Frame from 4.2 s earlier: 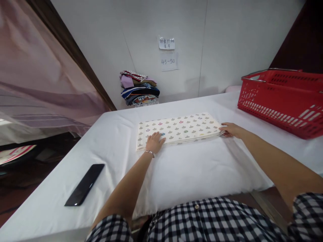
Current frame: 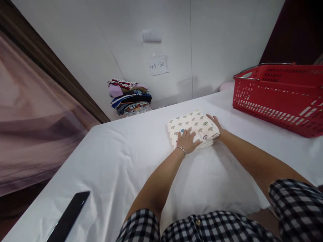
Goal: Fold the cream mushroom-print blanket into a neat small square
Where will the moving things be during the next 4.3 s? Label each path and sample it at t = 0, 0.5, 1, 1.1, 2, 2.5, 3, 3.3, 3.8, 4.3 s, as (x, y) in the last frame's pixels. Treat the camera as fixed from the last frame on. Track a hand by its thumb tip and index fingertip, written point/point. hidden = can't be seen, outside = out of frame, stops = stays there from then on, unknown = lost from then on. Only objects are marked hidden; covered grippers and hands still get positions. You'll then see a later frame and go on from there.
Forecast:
cream mushroom-print blanket: (192, 130) (192, 130) (192, 130) (193, 132) (192, 134) (171, 144) (169, 142) (169, 142) (170, 142) (174, 141)
left hand: (201, 141)/(195, 132) (208, 138)/(203, 130) (205, 132)/(200, 127) (199, 130)/(194, 126) (173, 127)/(169, 127) (155, 135)/(151, 132) (187, 153)/(181, 152) (186, 152)/(181, 155) (187, 160)/(183, 155) (189, 161)/(187, 159)
right hand: (200, 125)/(200, 122) (206, 125)/(205, 118) (204, 127)/(208, 127) (204, 127)/(208, 127) (204, 131)/(206, 131) (192, 142)/(193, 138) (190, 127)/(189, 125) (191, 127)/(189, 127) (189, 128)/(190, 129) (193, 129)/(191, 127)

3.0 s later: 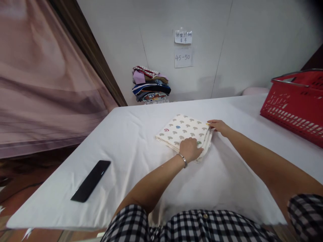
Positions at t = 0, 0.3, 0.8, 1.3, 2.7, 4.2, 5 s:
cream mushroom-print blanket: (185, 134) (185, 135) (186, 134) (189, 135) (191, 137) (189, 136) (190, 141)
left hand: (203, 149)/(197, 146) (203, 147)/(197, 149) (203, 155)/(199, 150) (204, 156)/(202, 154) (162, 138)/(163, 133) (180, 142)/(177, 134) (178, 142)/(176, 135)
right hand: (209, 124)/(207, 123) (209, 125)/(207, 124) (208, 126)/(208, 126) (211, 127)/(209, 125) (194, 142)/(191, 135) (190, 152)/(182, 143) (177, 121)/(176, 118)

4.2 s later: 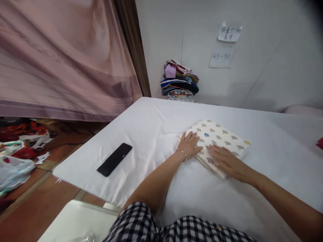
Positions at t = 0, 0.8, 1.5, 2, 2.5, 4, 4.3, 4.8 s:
cream mushroom-print blanket: (216, 145) (213, 150) (214, 150) (214, 146) (212, 146) (204, 132) stops
right hand: (214, 163)/(205, 150) (202, 124)/(201, 121) (214, 129)/(215, 123) (224, 135)/(227, 132) (232, 140)/(229, 144) (225, 153)/(224, 141) (226, 153)/(225, 142) (225, 149)/(226, 141)

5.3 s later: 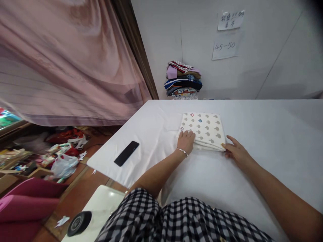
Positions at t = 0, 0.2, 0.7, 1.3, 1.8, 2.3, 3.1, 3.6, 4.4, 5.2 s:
cream mushroom-print blanket: (203, 130) (202, 130) (201, 130) (202, 130) (203, 131) (203, 133) (205, 132) (222, 134) (227, 134) (226, 137)
left hand: (191, 141)/(196, 136) (189, 142)/(194, 138) (181, 140)/(189, 136) (201, 134)/(198, 127) (194, 133)/(189, 126) (194, 133)/(189, 126) (186, 127)/(181, 125) (210, 144)/(209, 141) (195, 127)/(198, 126) (197, 124)/(199, 124)
right hand: (221, 144)/(226, 136) (221, 144)/(226, 136) (221, 143)/(224, 136) (220, 144)/(224, 135) (219, 137)/(221, 126) (203, 122)/(206, 118) (214, 128)/(226, 121) unknown

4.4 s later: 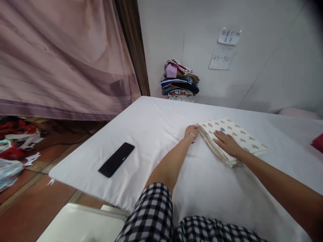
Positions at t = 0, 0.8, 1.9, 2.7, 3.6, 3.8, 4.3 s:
left hand: (198, 131)/(201, 130) (199, 128)/(201, 128) (200, 128)/(201, 128) (198, 128)/(199, 127) (201, 128)/(200, 120) (199, 125)/(200, 123) (199, 127)/(201, 120)
right hand: (215, 140)/(212, 134) (217, 123)/(217, 121) stops

